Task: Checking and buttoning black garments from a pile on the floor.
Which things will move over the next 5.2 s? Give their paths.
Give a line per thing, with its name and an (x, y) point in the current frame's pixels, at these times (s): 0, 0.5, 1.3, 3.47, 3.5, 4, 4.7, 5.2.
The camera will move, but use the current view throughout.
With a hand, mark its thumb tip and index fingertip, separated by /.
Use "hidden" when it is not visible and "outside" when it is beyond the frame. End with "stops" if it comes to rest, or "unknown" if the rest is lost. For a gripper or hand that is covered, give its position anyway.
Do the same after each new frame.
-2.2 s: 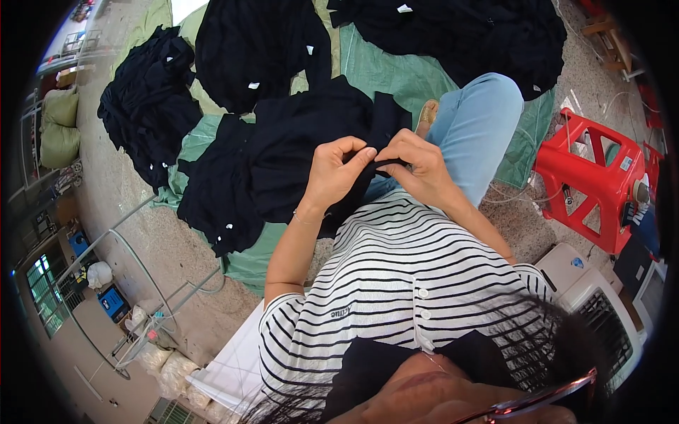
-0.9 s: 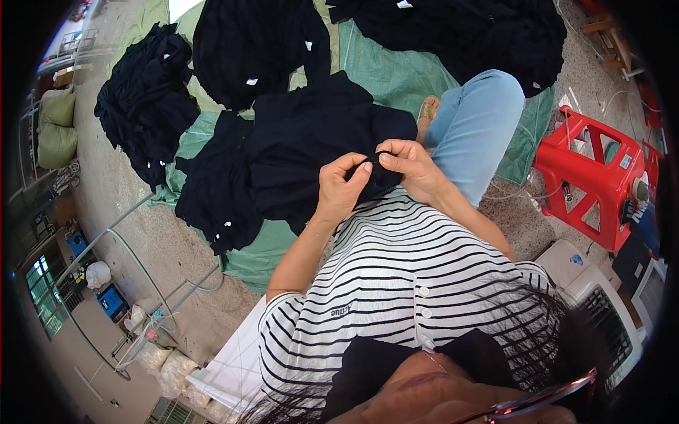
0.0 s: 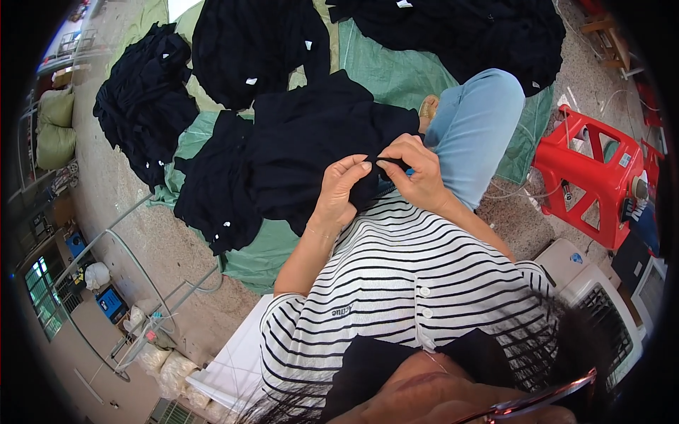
black buttoned garment: (316, 146) (316, 147) (316, 143) (318, 144) (318, 144) (498, 203) (47, 134) hidden
left hand: (369, 166)/(372, 160) (366, 161)/(366, 162) (363, 126)/(363, 138) (375, 167)/(376, 170) (375, 166)/(376, 169) (376, 226)/(387, 189) (175, 108)/(176, 102) (345, 184)/(317, 163)
right hand: (384, 162)/(385, 157) (381, 164)/(382, 160) (389, 162)/(387, 155) (382, 161)/(386, 171) (381, 161)/(385, 171) (555, 190)/(569, 151) (401, 142)/(394, 127) (371, 104)/(358, 89)

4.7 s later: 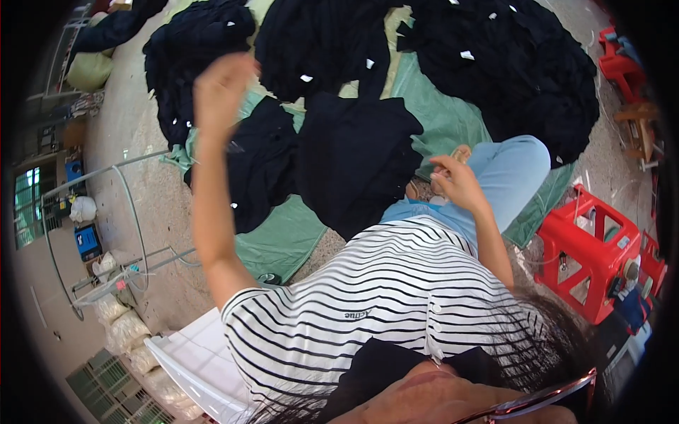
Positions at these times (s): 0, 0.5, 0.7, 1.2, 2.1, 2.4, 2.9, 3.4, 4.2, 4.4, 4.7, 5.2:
black buttoned garment: (355, 159) (356, 148) (364, 147) (424, 219) (368, 169) (377, 170) (380, 169) (370, 162) (377, 163) (375, 162) (370, 157) (346, 157)
left hand: (250, 69)/(252, 64) (375, 199)/(359, 171) (350, 190)/(329, 161) (270, 245)/(259, 210) (354, 104)/(355, 103) (387, 134)/(381, 140) (417, 141)/(410, 149) (400, 130)/(407, 136) (421, 140)/(421, 148) (418, 143)/(418, 149) (435, 148)/(430, 146) (420, 179)/(418, 183)
right hand: (436, 177)/(433, 162) (417, 136)/(411, 118) (446, 120)/(443, 109) (591, 172)/(589, 170) (403, 114)/(385, 94) (446, 101)/(440, 89) (443, 110)/(447, 94) (418, 166)/(419, 157) (433, 180)/(435, 173) (434, 183)/(436, 178) (431, 186)/(435, 181) (427, 189)/(430, 180)

